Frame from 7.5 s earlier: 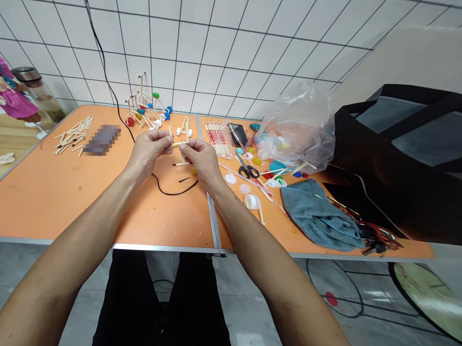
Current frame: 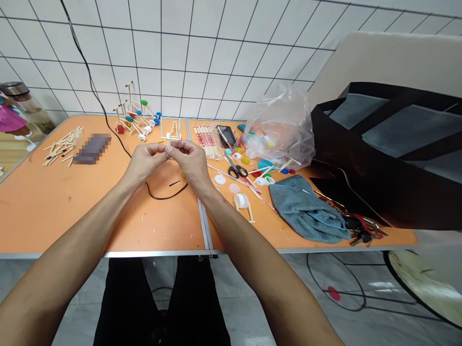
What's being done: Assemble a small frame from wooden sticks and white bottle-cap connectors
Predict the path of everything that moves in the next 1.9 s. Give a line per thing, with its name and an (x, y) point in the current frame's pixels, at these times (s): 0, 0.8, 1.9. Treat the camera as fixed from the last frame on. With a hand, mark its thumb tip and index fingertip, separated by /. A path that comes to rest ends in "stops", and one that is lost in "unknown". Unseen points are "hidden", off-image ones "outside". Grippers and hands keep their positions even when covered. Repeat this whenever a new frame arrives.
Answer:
fork-shaped wooden stick frame: (169, 139) (153, 135) (143, 131)
yellow hot glue gun: (184, 173) (184, 173) (178, 140)
left hand: (181, 152)/(171, 157) (161, 145)/(157, 148) (153, 140)/(151, 145)
right hand: (163, 146)/(167, 147) (194, 154)/(192, 155) (187, 149)/(191, 144)

